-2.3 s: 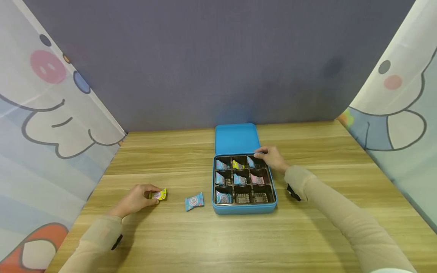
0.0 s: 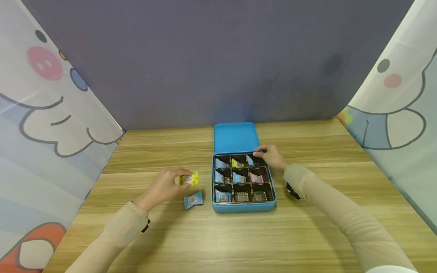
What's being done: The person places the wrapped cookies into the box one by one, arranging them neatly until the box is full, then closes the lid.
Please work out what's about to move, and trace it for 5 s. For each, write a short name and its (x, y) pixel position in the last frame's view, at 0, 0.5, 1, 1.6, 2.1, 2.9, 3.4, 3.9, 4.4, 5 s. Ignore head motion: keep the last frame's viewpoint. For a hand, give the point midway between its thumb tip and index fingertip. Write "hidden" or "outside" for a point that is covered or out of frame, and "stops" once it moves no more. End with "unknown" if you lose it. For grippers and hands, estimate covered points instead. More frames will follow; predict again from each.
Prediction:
yellow wrapped cookie: (190, 179) (204, 179) (212, 181) (218, 182) (224, 184) (234, 190) (237, 191) (241, 194) (244, 194) (245, 195)
left hand: (188, 183) (203, 182) (211, 184) (217, 186) (223, 188) (235, 195) (238, 195) (242, 198) (245, 198) (246, 198)

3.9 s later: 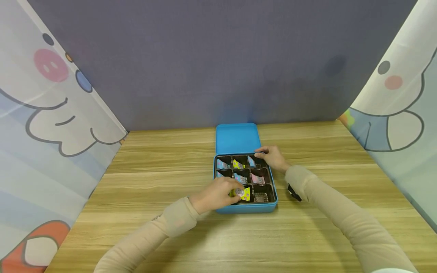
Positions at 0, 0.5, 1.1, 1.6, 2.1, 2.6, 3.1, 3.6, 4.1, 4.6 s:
left hand: (243, 197) (247, 198) (247, 198) (248, 197) (247, 196) (246, 195) (239, 191) (228, 186) (213, 186) (202, 189)

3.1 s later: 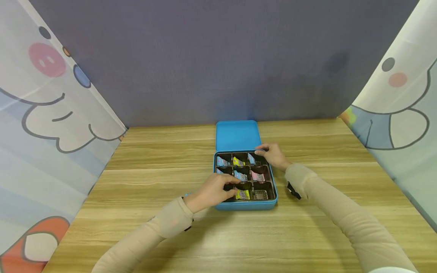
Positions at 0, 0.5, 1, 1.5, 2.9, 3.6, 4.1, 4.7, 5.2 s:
blue wrapped cookie: (187, 196) (187, 196) (187, 196) (187, 196) (198, 198) (199, 197) (200, 196) (209, 197) (207, 197)
left hand: (239, 189) (227, 184) (213, 183) (202, 186) (196, 201) (197, 201) (198, 200) (205, 202) (205, 202)

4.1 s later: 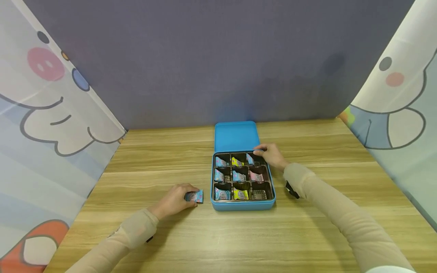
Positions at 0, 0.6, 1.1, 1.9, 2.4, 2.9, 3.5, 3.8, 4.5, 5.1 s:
blue wrapped cookie: (195, 196) (203, 198) (202, 198) (203, 188) (215, 187) (230, 184) (244, 187) (250, 187) (258, 187) (261, 190)
left hand: (196, 201) (203, 203) (203, 203) (205, 192) (217, 190) (234, 188) (248, 191) (254, 191) (263, 191) (268, 194)

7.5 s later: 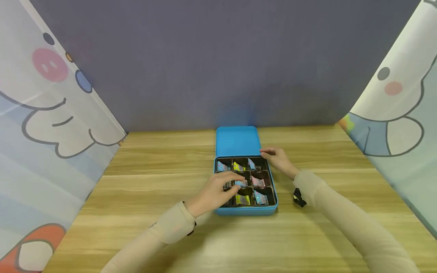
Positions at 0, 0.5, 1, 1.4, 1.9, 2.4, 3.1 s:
left hand: (243, 185) (206, 156) (208, 132) (210, 134) (214, 137) (217, 140) (216, 135)
right hand: (262, 152) (278, 150) (276, 133) (268, 137) (261, 138) (260, 139) (262, 135)

